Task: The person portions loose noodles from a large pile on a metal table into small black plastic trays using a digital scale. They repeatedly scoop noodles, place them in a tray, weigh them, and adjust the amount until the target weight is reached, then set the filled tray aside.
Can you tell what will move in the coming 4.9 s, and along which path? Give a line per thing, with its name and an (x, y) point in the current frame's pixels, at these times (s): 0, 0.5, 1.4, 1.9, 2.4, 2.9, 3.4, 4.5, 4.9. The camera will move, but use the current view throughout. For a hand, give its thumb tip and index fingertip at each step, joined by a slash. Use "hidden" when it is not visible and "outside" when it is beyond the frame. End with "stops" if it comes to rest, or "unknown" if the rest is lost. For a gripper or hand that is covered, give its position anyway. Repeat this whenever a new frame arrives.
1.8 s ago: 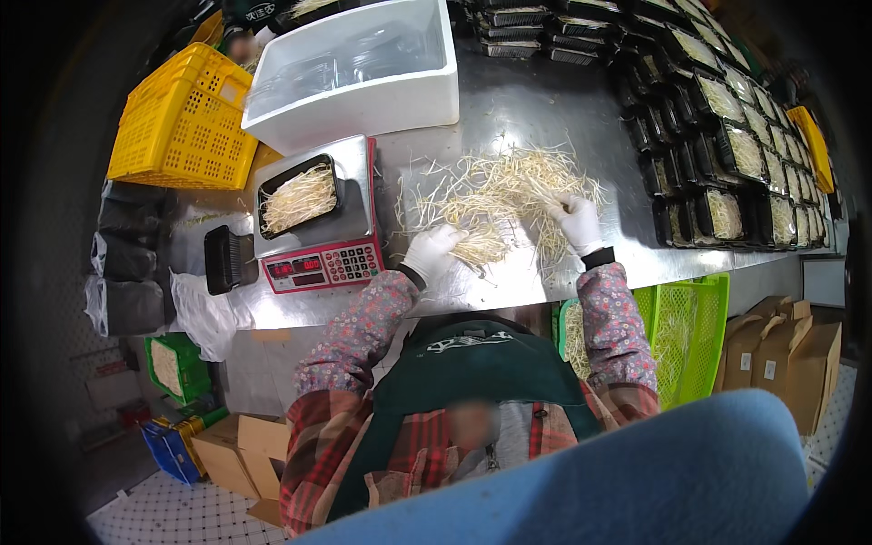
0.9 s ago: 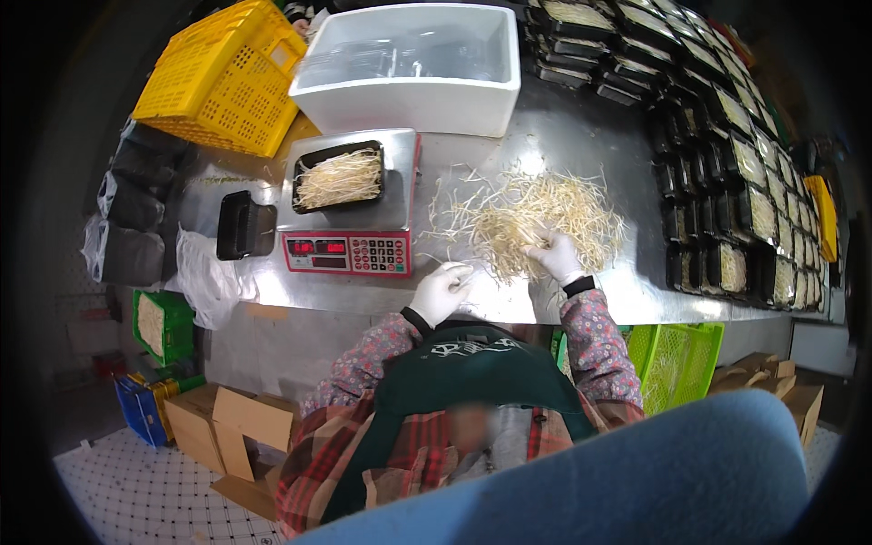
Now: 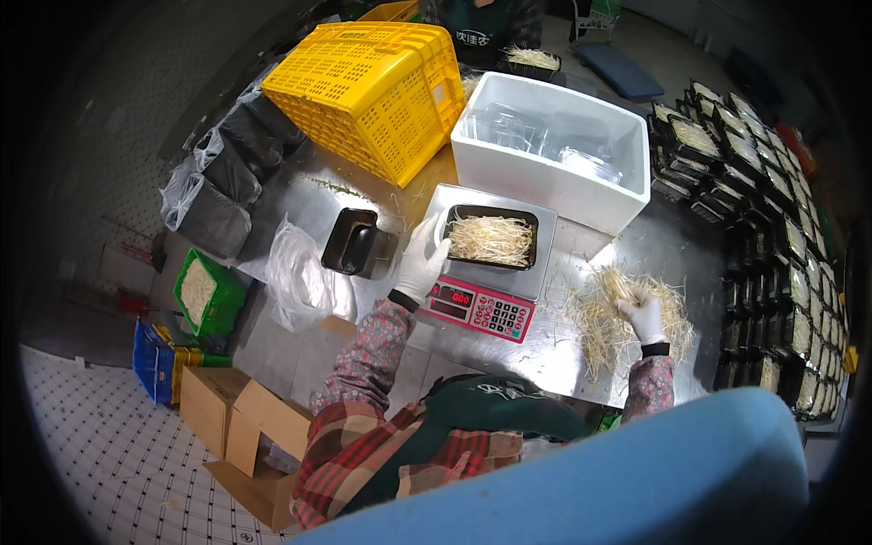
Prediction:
handful of noodles: (617, 289) (502, 240) hidden hidden hidden hidden hidden hidden hidden
left hand: (446, 243)/(434, 218) (488, 240)/(491, 210) (455, 220)/(461, 197) (503, 217)/(502, 188) (506, 268)/(510, 222) (435, 242)/(417, 203) (457, 217)/(454, 192) (504, 252)/(512, 224) (500, 256)/(506, 228)
right hand: (618, 303)/(622, 290) (503, 248)/(504, 219) (610, 304)/(611, 305) (594, 276)/(597, 277) (590, 258)/(591, 253) (516, 245)/(513, 220) (526, 232)/(529, 213) (533, 263)/(541, 222) (556, 251)/(560, 249)

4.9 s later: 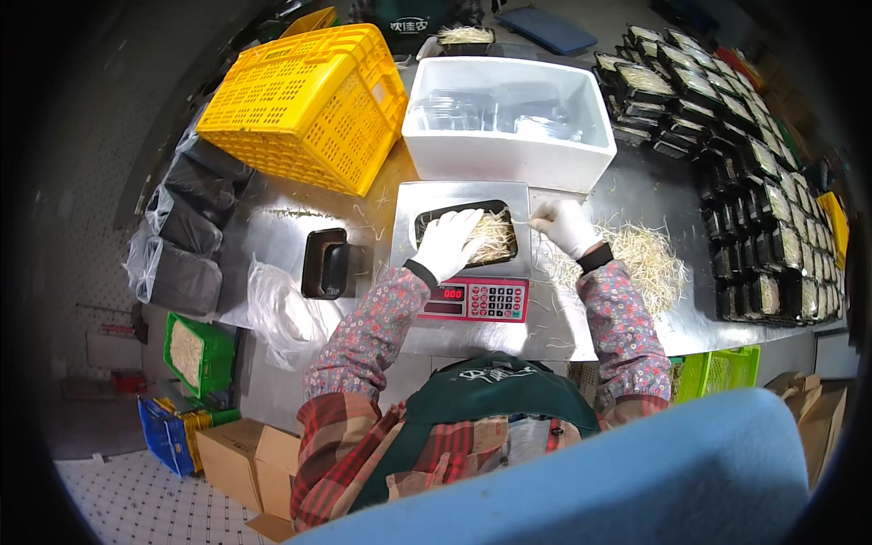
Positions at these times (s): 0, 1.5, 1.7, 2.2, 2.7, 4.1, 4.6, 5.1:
small bunch of noodles: hidden hidden hidden (599, 279) (605, 294) (536, 185) (472, 221) hidden
left hand: (481, 243)/(479, 213) (502, 272)/(497, 216) (559, 342)/(582, 289) (582, 280)/(584, 268) (587, 304)/(594, 286) (486, 309)/(490, 292) (449, 234)/(434, 199) (463, 239)/(463, 208)
right hand: (535, 224)/(539, 221) (620, 289)/(643, 269) (594, 335)/(624, 290) (609, 295)/(611, 281) (616, 295)/(620, 280) (551, 197)/(549, 189) (484, 227)/(478, 214) (563, 218)/(563, 214)

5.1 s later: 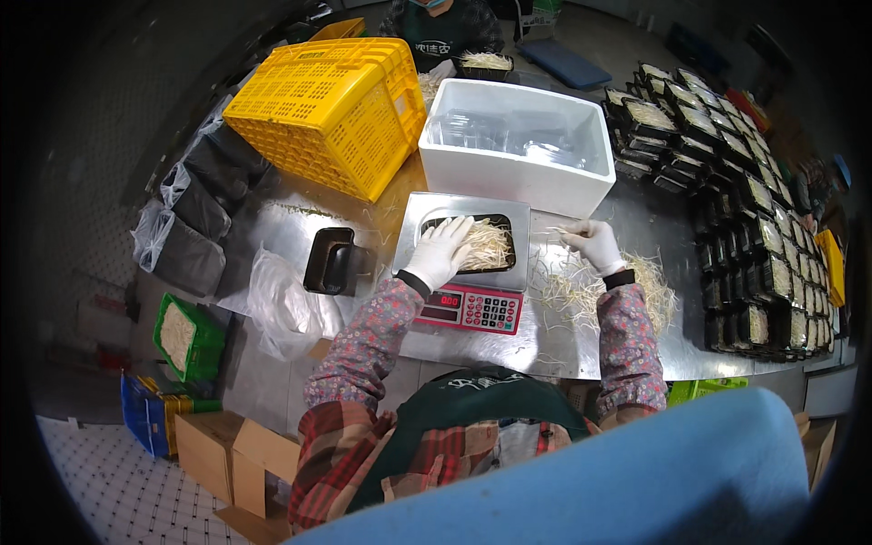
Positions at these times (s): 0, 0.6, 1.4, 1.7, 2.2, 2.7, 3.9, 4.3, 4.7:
clear plastic lid: hidden hidden hidden hidden (474, 137) (538, 96) (446, 218) (441, 221) (469, 237)
left hand: (465, 249)/(468, 220) (445, 235)/(433, 209) (473, 254)/(466, 219) (478, 257)/(472, 229) (474, 251)/(462, 217) (385, 207)/(374, 187) (401, 217)/(414, 215) (368, 221)/(376, 212) (431, 234)/(426, 223)
right hand: (560, 238)/(561, 235) (481, 242)/(485, 214) (476, 232)/(483, 213) (470, 232)/(476, 212) (499, 155)/(503, 150) (560, 104)/(553, 94) (452, 259)/(452, 223) (510, 209)/(515, 164) (506, 228)/(507, 212)

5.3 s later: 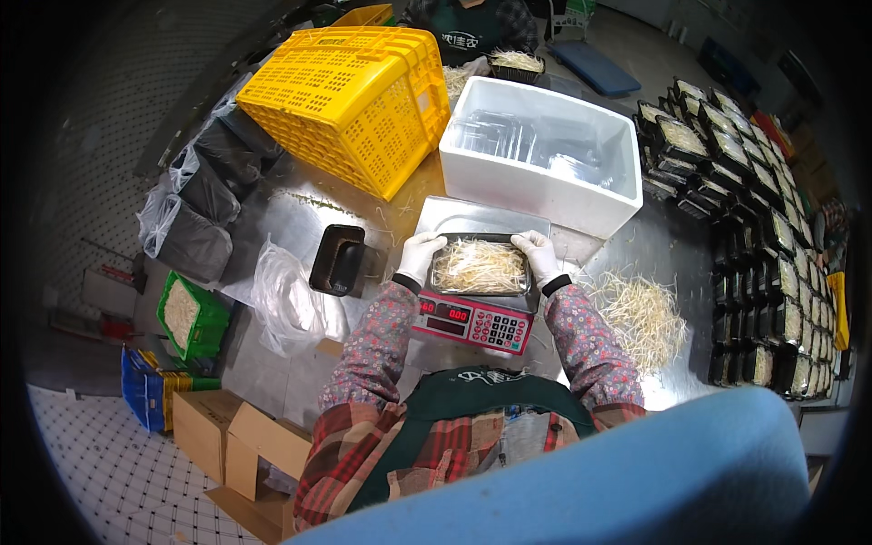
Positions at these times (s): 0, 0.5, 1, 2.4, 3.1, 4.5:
black plastic tray of noodles: (480, 266) (481, 266) (478, 255) (723, 323) (770, 367) (770, 367)
empty black plastic tray: (337, 260) (337, 260) (337, 260) (466, 243) (480, 249) (480, 249)
clear plastic lid: (480, 263) (481, 264) (478, 254) (726, 323) (773, 367) (773, 367)
left hand: (445, 240)/(446, 238) (440, 281)/(439, 280) (478, 281)/(492, 298) (448, 276)/(453, 265) (563, 370)/(575, 322) (578, 352)/(593, 338)
right hand: (512, 238)/(513, 240) (524, 283)/(531, 286) (474, 232)/(485, 217) (716, 356)/(714, 351) (731, 379)/(736, 379) (628, 366)/(632, 355)

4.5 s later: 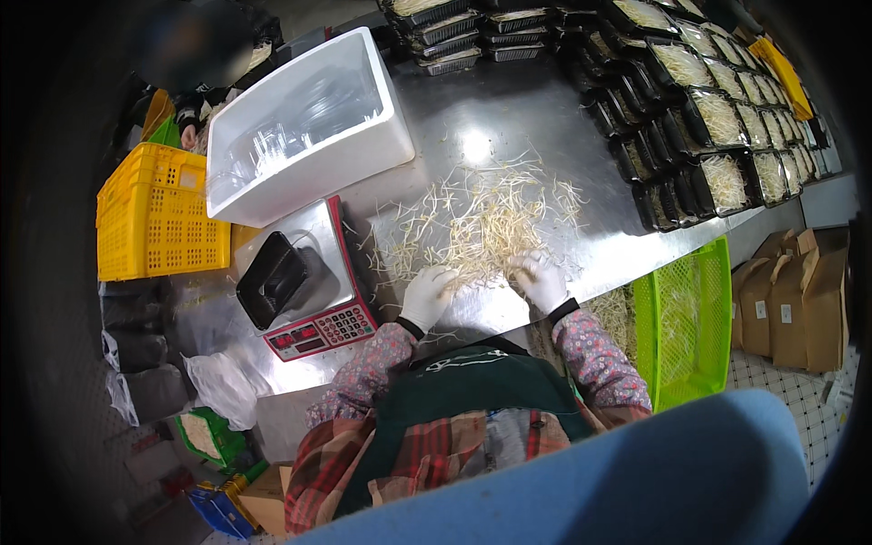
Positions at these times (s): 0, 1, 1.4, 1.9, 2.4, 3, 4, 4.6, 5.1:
pile of loose noodles: (484, 229) (476, 240) (496, 233) (486, 235) (483, 256) (482, 264) (485, 263) (484, 259) (506, 199)
left hand: (449, 291)/(454, 268) (402, 273)/(371, 260) (461, 268)/(446, 239) (456, 254)/(439, 227) (457, 219)/(449, 199) (443, 242)/(439, 220) (467, 315)/(468, 269) (465, 301)/(474, 266) (483, 213)/(486, 183)
right hand: (516, 274)/(512, 260) (553, 232)/(549, 225) (605, 271)/(612, 259) (521, 222)/(524, 201) (469, 199)/(461, 186) (460, 220)/(453, 214) (491, 314)/(492, 275) (499, 295)/(490, 271) (516, 211)/(517, 184)

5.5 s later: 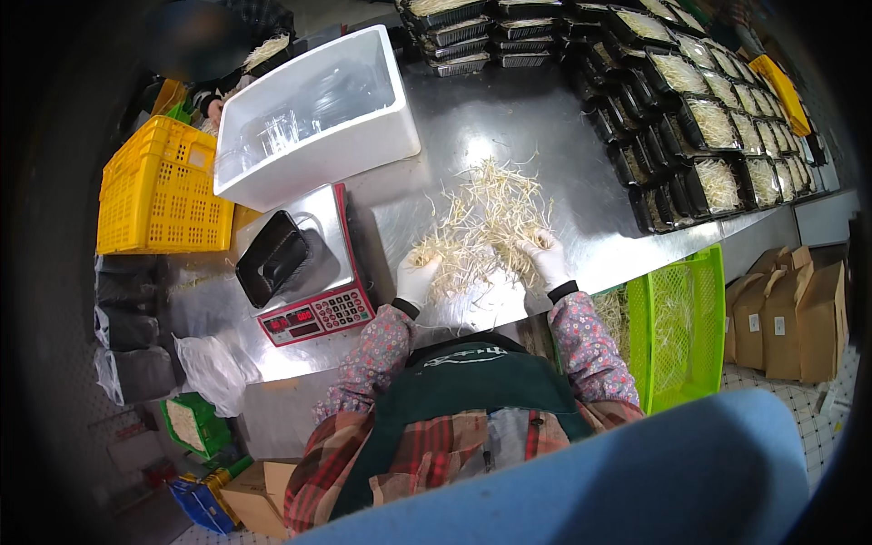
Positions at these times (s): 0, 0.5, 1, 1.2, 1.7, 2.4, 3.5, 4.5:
pile of loose noodles: (484, 229) (478, 237) (478, 240) (477, 240) (472, 245) (475, 241) (468, 243) (468, 240)
left hand: (442, 257)/(439, 246) (423, 273)/(423, 266) (415, 281)/(420, 270) (405, 285)/(408, 271) (400, 290)/(396, 274) (401, 294)/(386, 278) (403, 297)/(389, 280) (451, 329)/(423, 285)
right hand: (517, 244)/(521, 229) (519, 255)/(520, 245) (533, 260)/(534, 245) (535, 262)/(537, 247) (528, 249)/(527, 232) (530, 235)/(526, 236) (500, 276)/(496, 273) (486, 280)/(503, 224)

